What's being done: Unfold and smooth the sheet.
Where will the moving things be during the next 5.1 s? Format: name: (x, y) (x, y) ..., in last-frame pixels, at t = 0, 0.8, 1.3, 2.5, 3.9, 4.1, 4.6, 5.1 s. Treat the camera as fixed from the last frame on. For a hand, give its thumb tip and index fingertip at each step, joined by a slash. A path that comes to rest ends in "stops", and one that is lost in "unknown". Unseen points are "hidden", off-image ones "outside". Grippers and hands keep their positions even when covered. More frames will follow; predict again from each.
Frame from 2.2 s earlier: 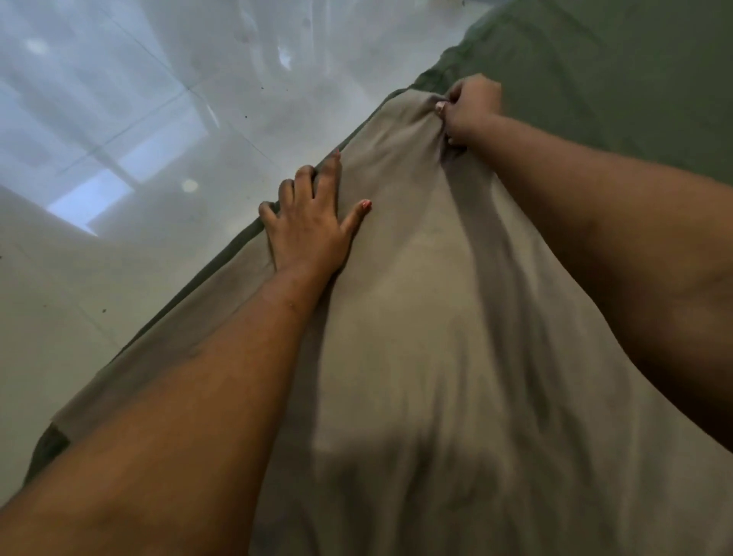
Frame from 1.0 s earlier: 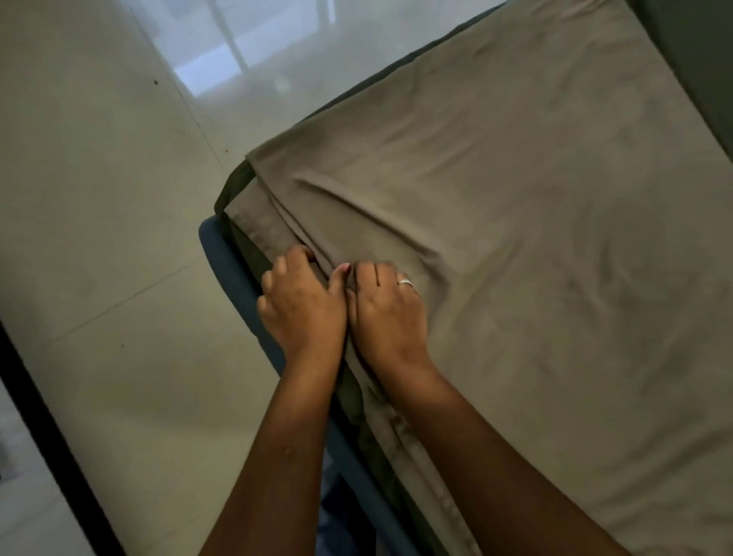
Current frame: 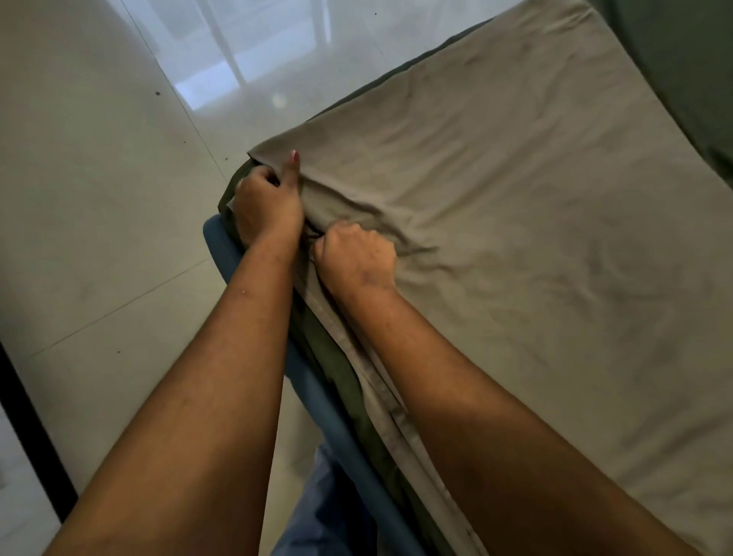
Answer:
taupe folded sheet: (538, 287) (526, 271) (531, 277) (538, 219) (509, 256) (506, 259) (524, 278) (533, 295)
left hand: (286, 151)/(292, 185) (273, 170)/(259, 136) (270, 169)/(250, 132) (382, 161)/(353, 127) (271, 121)/(260, 111) (299, 122)/(284, 125) (244, 123)/(236, 130) (250, 169)/(236, 193)
right hand: (328, 226)/(339, 235) (313, 221)/(318, 170) (431, 156)/(437, 114) (383, 147)/(372, 112) (341, 145)/(353, 110) (370, 136)/(413, 105) (388, 173)/(391, 130) (359, 173)/(384, 126)

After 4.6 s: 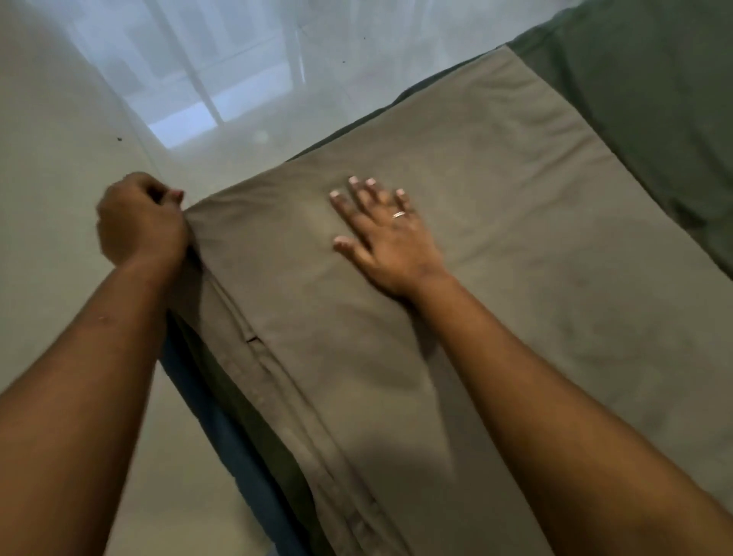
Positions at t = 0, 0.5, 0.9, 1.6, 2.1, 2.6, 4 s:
taupe folded sheet: (493, 344) (506, 355) (510, 348) (523, 365) (513, 380) (519, 404) (508, 391)
left hand: (178, 187)/(171, 193) (194, 229)/(183, 252) (197, 318)/(184, 326) (205, 326)/(210, 344) (136, 321)/(130, 353) (242, 439)/(238, 460) (272, 176)/(265, 168)
right hand: (341, 235)/(343, 189) (309, 235)/(335, 185) (222, 343)/(243, 269) (218, 307)/(221, 295) (169, 301)/(168, 293) (197, 365)/(212, 295) (310, 185)/(296, 138)

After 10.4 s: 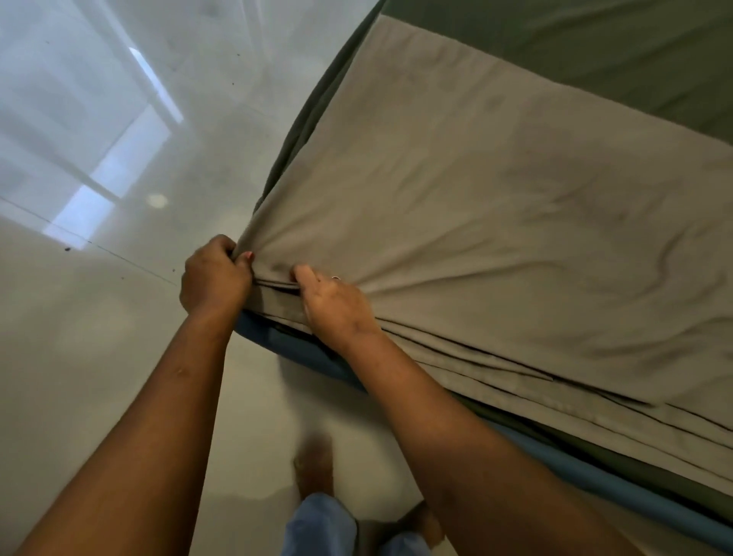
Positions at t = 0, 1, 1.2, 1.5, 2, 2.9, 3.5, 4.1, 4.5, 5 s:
taupe folded sheet: (515, 241) (560, 246) (542, 246) (507, 236) (488, 206) (499, 214) (536, 237) (596, 255) (652, 289) (696, 321)
left hand: (243, 247)/(232, 248) (385, 138)/(351, 99) (394, 122)/(368, 69) (402, 71)/(400, 51) (383, 33)/(383, 19) (472, 54)/(471, 33) (528, 158)/(529, 131) (538, 257)/(536, 228) (572, 398)/(566, 348) (666, 446)/(677, 419)
right hand: (310, 285)/(297, 273) (407, 182)/(433, 153) (428, 164)/(446, 133) (490, 129)/(526, 122) (413, 61)/(437, 37) (461, 71)/(468, 47) (536, 133)/(546, 114) (547, 244)/(553, 225) (608, 389)/(627, 363) (725, 433)/(720, 410)

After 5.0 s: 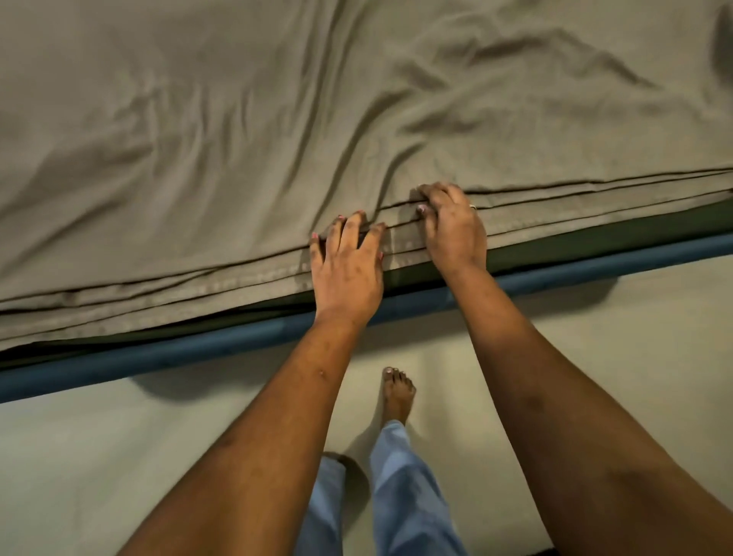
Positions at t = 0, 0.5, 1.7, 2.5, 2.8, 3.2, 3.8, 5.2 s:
taupe folded sheet: (332, 115) (362, 95) (407, 99) (447, 79) (456, 79) (475, 73) (516, 84) (593, 54)
left hand: (376, 250)/(379, 219) (394, 242)/(390, 197) (457, 219)/(476, 191) (531, 172)/(516, 174) (533, 180)/(524, 176) (541, 198)/(552, 174) (615, 183)/(619, 165) outside
right hand: (427, 205)/(419, 186) (464, 232)/(454, 220) (516, 212)/(511, 197) (529, 187)/(535, 170) (568, 172)/(561, 153) (625, 185)/(611, 180) (680, 166)/(694, 152) outside

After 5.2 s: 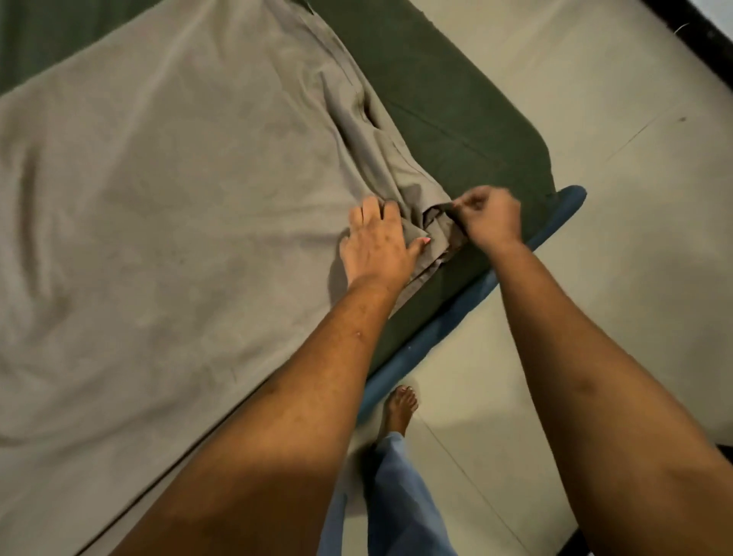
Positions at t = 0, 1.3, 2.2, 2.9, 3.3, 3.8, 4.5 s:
taupe folded sheet: (172, 241) (206, 226) (192, 238) (203, 236) (193, 235) (180, 229) (177, 224)
left hand: (426, 232)/(392, 206) (373, 210)/(361, 192) (351, 210)/(357, 211) (394, 207)/(368, 192) (373, 189)/(360, 197) (355, 200)/(350, 209) (374, 185)/(375, 201)
right hand: (457, 203)/(460, 203) (450, 186)/(460, 184) (372, 204)/(366, 191) (395, 213)/(391, 200) (399, 197)/(383, 176) (432, 214)/(423, 193) (443, 211)/(458, 177)

